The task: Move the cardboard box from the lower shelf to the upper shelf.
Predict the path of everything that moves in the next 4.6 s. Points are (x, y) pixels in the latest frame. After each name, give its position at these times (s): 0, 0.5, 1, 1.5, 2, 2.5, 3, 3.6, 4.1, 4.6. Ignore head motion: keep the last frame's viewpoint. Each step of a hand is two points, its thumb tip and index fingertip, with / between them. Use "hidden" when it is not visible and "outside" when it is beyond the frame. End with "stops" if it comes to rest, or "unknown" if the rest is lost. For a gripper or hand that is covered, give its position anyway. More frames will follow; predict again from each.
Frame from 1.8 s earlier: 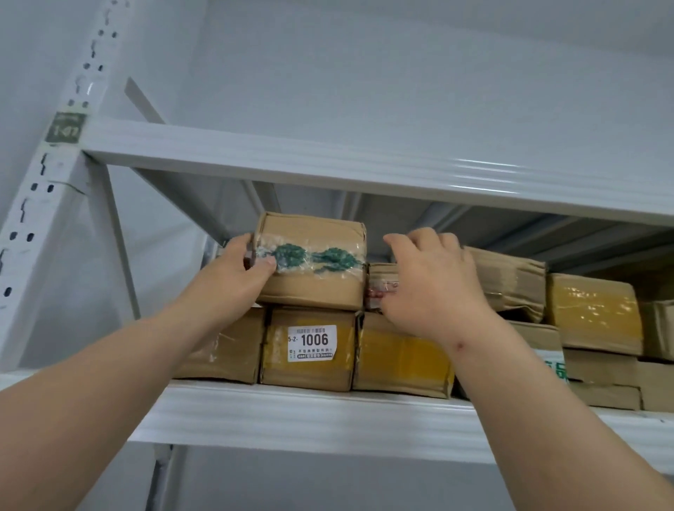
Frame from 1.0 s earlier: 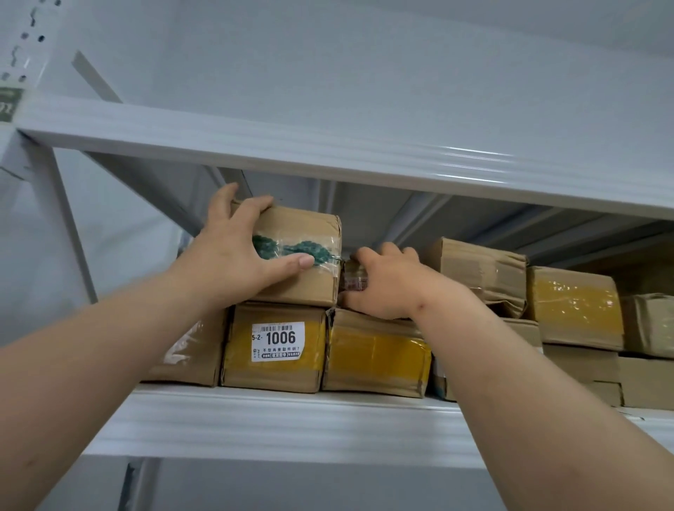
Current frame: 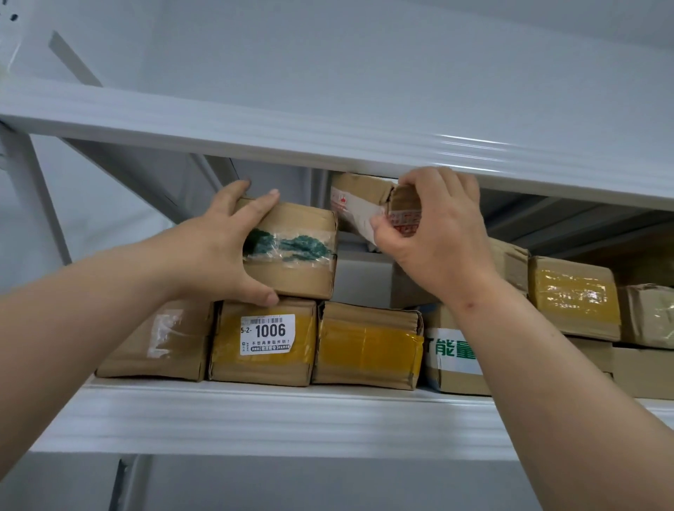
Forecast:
cardboard box with green-printed tape: (286, 250) (297, 226) (327, 246) (394, 262) (470, 268) (459, 258) stops
small box with red-and-white tape: (377, 211) (398, 210) (446, 236) (524, 208) (635, 203) (667, 225) (617, 228) (545, 189) (516, 192) (496, 205)
crumpled brown cardboard box: (495, 269) (495, 269) (495, 269) (495, 269) (495, 269) (542, 273) (538, 277) (536, 275) (527, 277) (518, 281)
left hand: (283, 306)/(277, 189) (278, 286)/(273, 159) (298, 301)/(298, 185) (355, 315)/(367, 198) (450, 271)/(441, 196) (501, 260)/(485, 209) (474, 236)/(474, 232) (492, 230)/(463, 234) (471, 223)/(451, 235) (464, 227)/(455, 233)
right hand: (373, 216)/(396, 185) (399, 213)/(422, 182) (460, 261)/(495, 220) (574, 237)/(598, 204) outside outside (659, 231)/(661, 209) (582, 155)/(580, 136) (540, 167)/(556, 152) (497, 211)/(508, 170)

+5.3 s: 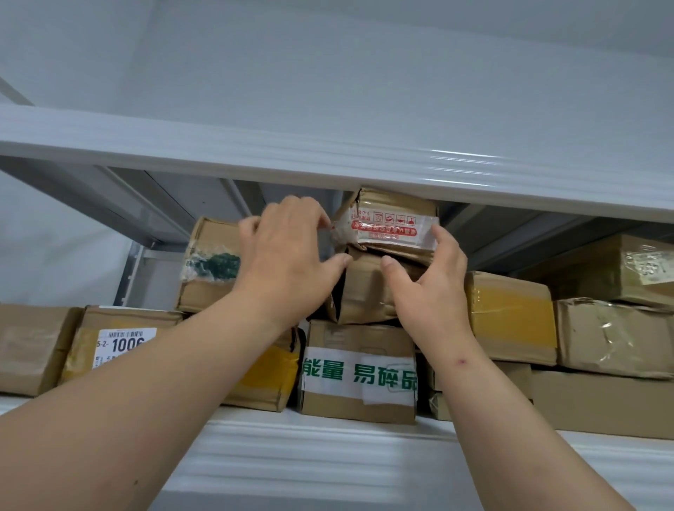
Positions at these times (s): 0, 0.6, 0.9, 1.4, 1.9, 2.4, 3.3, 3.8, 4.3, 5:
cardboard box with green-printed tape: (221, 269) (251, 272) (253, 274) (255, 275) (257, 274) (250, 273) stops
small box with red-and-white tape: (386, 223) (383, 225) (381, 223) (371, 222) stops
crumpled brown cardboard box: (374, 288) (365, 285) (363, 286) (361, 284) (358, 284) (359, 283) (350, 283) stops
left hand: (353, 243)/(331, 219) (242, 239)/(219, 247) (238, 241)/(216, 250) (233, 240)/(211, 250) (233, 241)/(213, 248) (228, 249)/(199, 228) (355, 375)/(304, 319) outside outside outside
right hand: (386, 256)/(433, 216) (368, 257)/(438, 215) (357, 256)/(431, 215) (347, 269)/(420, 210) (350, 328)/(414, 237) (356, 311)/(407, 242) (403, 419)/(404, 376) outside outside outside

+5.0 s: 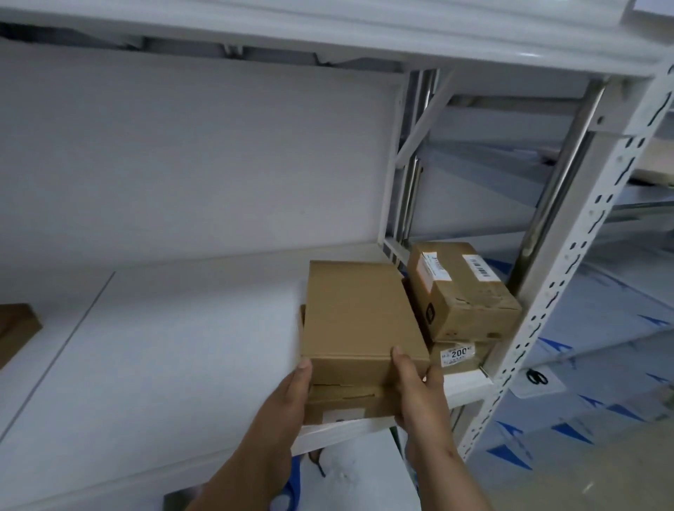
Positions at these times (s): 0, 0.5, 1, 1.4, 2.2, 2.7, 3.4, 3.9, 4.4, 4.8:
plain flat cardboard box: (360, 319) (296, 341) hidden hidden hidden hidden hidden hidden hidden hidden
flat cardboard box with shipping label and red sticker: (353, 405) (298, 440) hidden hidden hidden hidden hidden hidden hidden hidden
left hand: (306, 345)/(313, 368) (228, 373)/(235, 399) unknown
right hand: (399, 343)/(418, 352) (336, 377)/(349, 369) unknown

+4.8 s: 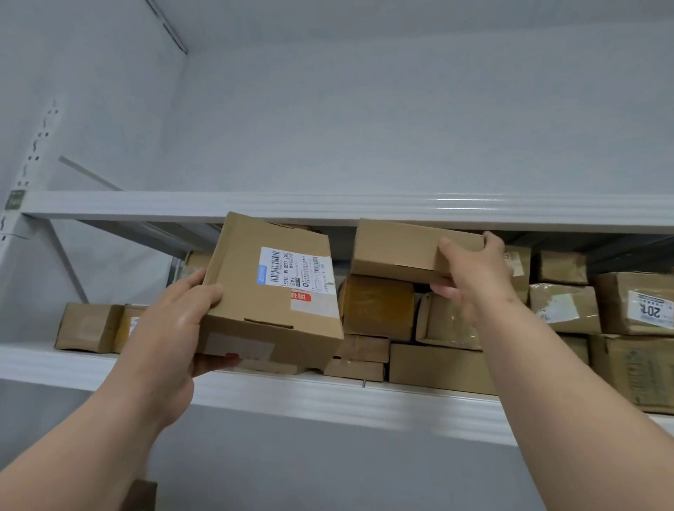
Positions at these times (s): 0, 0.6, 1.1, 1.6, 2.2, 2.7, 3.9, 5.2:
plain flat cardboard box: (416, 252) (397, 261) (402, 264) (430, 267) (430, 267) (430, 267) (430, 267) hidden
flat cardboard box with shipping label and red sticker: (272, 292) (302, 294) (305, 288) (390, 279) outside outside outside hidden
left hand: (219, 286)/(229, 265) (249, 291)/(257, 270) (250, 288)/(255, 268) (332, 284)/(331, 258) outside/(562, 273) outside/(646, 263) outside/(632, 269) outside
right hand: (443, 242)/(482, 229) (415, 274)/(413, 250) (400, 281)/(402, 264) (437, 304)/(430, 279) outside outside outside outside

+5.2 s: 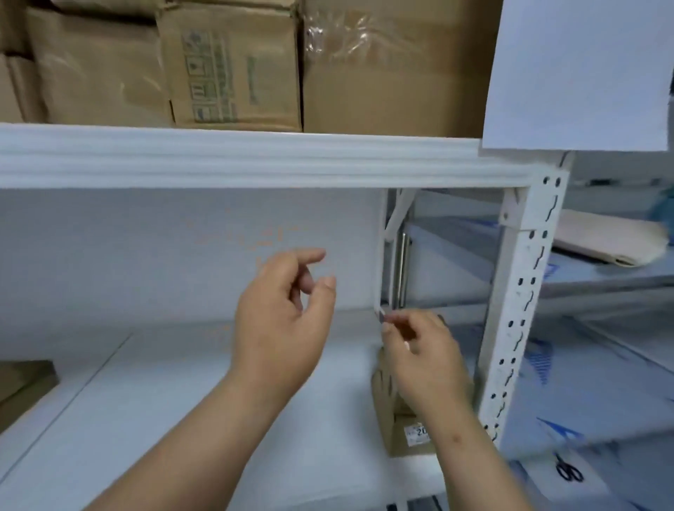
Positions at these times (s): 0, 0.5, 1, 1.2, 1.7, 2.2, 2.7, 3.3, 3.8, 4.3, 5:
Mi logo cardboard box: (398, 379) (417, 359) (398, 359) (373, 368) (283, 392) outside outside outside outside outside outside
worn cardboard box labelled 2006: (402, 427) (402, 427) (402, 424) (369, 438) (234, 440) outside outside outside outside outside outside
left hand: (329, 278)/(328, 262) (370, 386)/(373, 397) (361, 369)/(374, 382) (339, 386)/(349, 390) (246, 410)/(241, 408) outside outside outside outside outside outside
right hand: (388, 325)/(382, 318) (417, 368)/(433, 348) (428, 372)/(416, 371) (401, 386)/(398, 381) (323, 407)/(310, 398) (58, 461)/(69, 433) outside outside outside outside outside

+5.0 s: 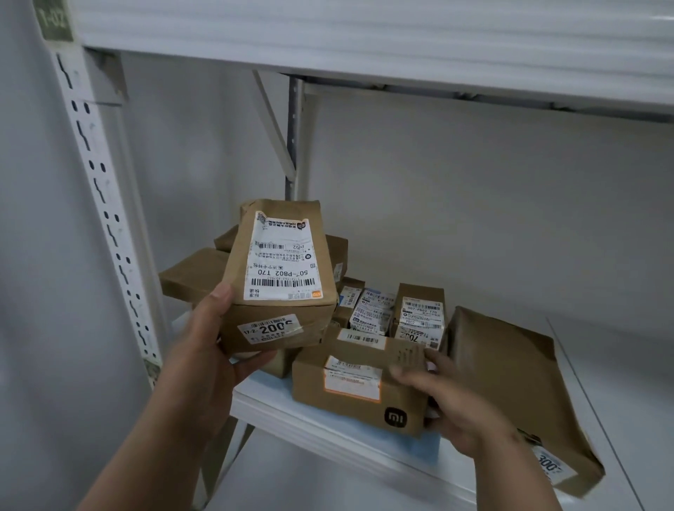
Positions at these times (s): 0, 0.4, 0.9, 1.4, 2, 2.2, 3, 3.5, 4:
Mi logo cardboard box: (360, 377) (360, 378) (359, 398) stops
worn cardboard box labelled 2006: (279, 276) (305, 280) (358, 305) (376, 325) (360, 335) stops
long flat brown parcel labelled 300: (518, 392) (518, 392) (518, 392) (518, 392) (518, 392) (518, 392) (548, 377) (503, 304) (296, 244)
left hand: (226, 293)/(252, 280) (258, 295)/(279, 287) (330, 322)/(318, 303) (367, 364)/(368, 374) (429, 398)/(420, 431) (537, 443)/(523, 434) (535, 381)/(542, 372) (559, 311)/(423, 231) (268, 235)/(214, 221)
right hand: (382, 375)/(404, 349) (362, 387)/(387, 358) (395, 326)/(377, 318) (436, 302)/(422, 318) (485, 310)/(477, 318) (548, 351)/(556, 352) (631, 416)/(622, 407) (650, 324)/(633, 324) (363, 248)/(367, 242)

